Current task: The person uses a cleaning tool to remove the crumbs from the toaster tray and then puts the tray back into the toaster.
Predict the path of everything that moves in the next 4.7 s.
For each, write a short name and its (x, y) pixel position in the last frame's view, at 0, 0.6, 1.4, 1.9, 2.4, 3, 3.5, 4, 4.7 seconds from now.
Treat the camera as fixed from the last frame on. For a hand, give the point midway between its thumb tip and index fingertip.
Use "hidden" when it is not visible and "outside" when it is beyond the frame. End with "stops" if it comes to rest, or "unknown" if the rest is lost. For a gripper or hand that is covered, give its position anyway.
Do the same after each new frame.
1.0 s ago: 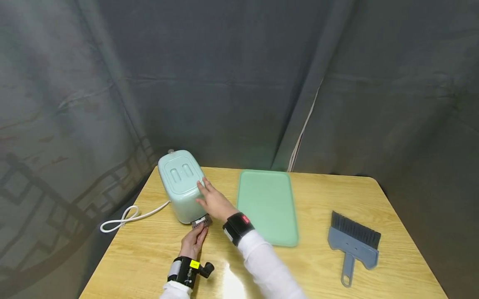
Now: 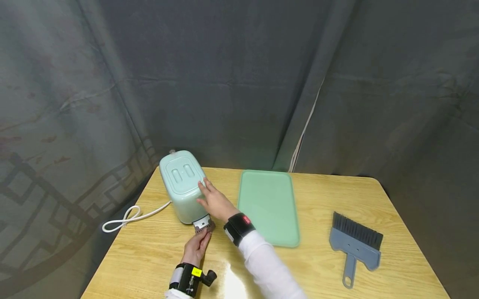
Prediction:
metal toaster crumb tray: (203, 224) (204, 226) (205, 228) (205, 229) (206, 230) (206, 231) (207, 232) (207, 234) (208, 236)
left hand: (208, 230) (209, 235) (212, 238) (213, 240) (214, 242) (216, 246) (217, 247) (217, 250) (217, 255)

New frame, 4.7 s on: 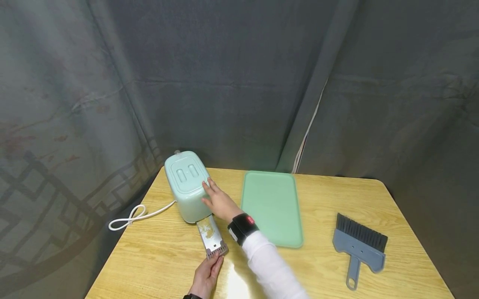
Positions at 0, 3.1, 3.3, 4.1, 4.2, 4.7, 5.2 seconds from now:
metal toaster crumb tray: (212, 235) (223, 244) (225, 240) (237, 232) (239, 231) (244, 231) (246, 232)
left hand: (221, 254) (230, 272) (229, 268) (234, 261) (236, 260) (241, 259) (242, 260)

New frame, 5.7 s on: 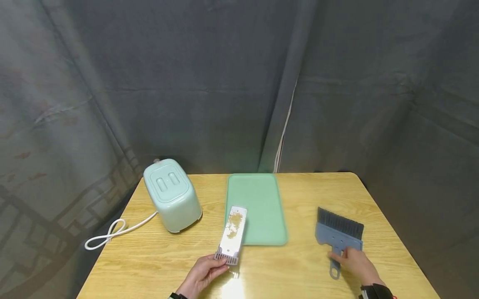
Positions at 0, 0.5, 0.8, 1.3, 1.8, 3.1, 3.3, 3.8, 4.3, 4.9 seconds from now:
metal toaster crumb tray: (233, 234) (233, 236) (233, 236) (233, 236) (233, 236) (229, 227) (229, 227) (233, 227) (221, 241) (219, 241)
blue-gray hand brush: (338, 237) (338, 237) (337, 233) (337, 230) (342, 224) (329, 203) (314, 193) (272, 192) (241, 212) (239, 219)
left hand: (230, 264) (230, 265) (230, 265) (230, 265) (230, 264) (225, 253) (225, 252) stops
right hand: (340, 262) (339, 263) (342, 264) (350, 261) (363, 248) (363, 201) (354, 189) (309, 179) (271, 190) (266, 196)

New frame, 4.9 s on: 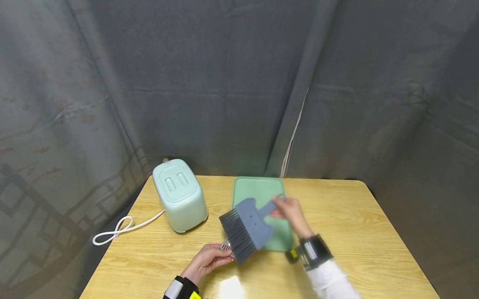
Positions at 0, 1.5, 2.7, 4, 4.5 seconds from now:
metal toaster crumb tray: (227, 245) (237, 236) stops
blue-gray hand brush: (251, 225) (270, 211) (278, 209) (290, 195) (268, 200)
right hand: (276, 201) (297, 196) (308, 197) (327, 182) (303, 182)

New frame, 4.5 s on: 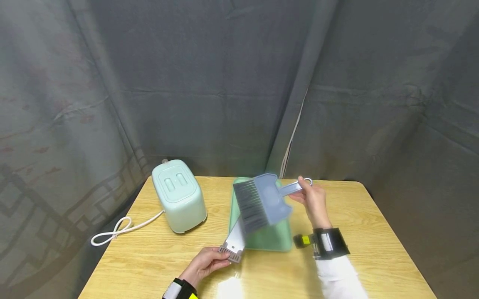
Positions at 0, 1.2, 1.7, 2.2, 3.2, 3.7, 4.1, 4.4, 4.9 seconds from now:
metal toaster crumb tray: (237, 238) (230, 247) (231, 246) (237, 240) (240, 237) stops
blue-gray hand brush: (267, 200) (253, 221) (255, 222) (264, 218) (274, 215) (278, 213) (281, 212) (284, 212) (294, 210)
right hand: (302, 182) (281, 200) (282, 201) (291, 201) (304, 202) (310, 201) (313, 200) (316, 201) (328, 201)

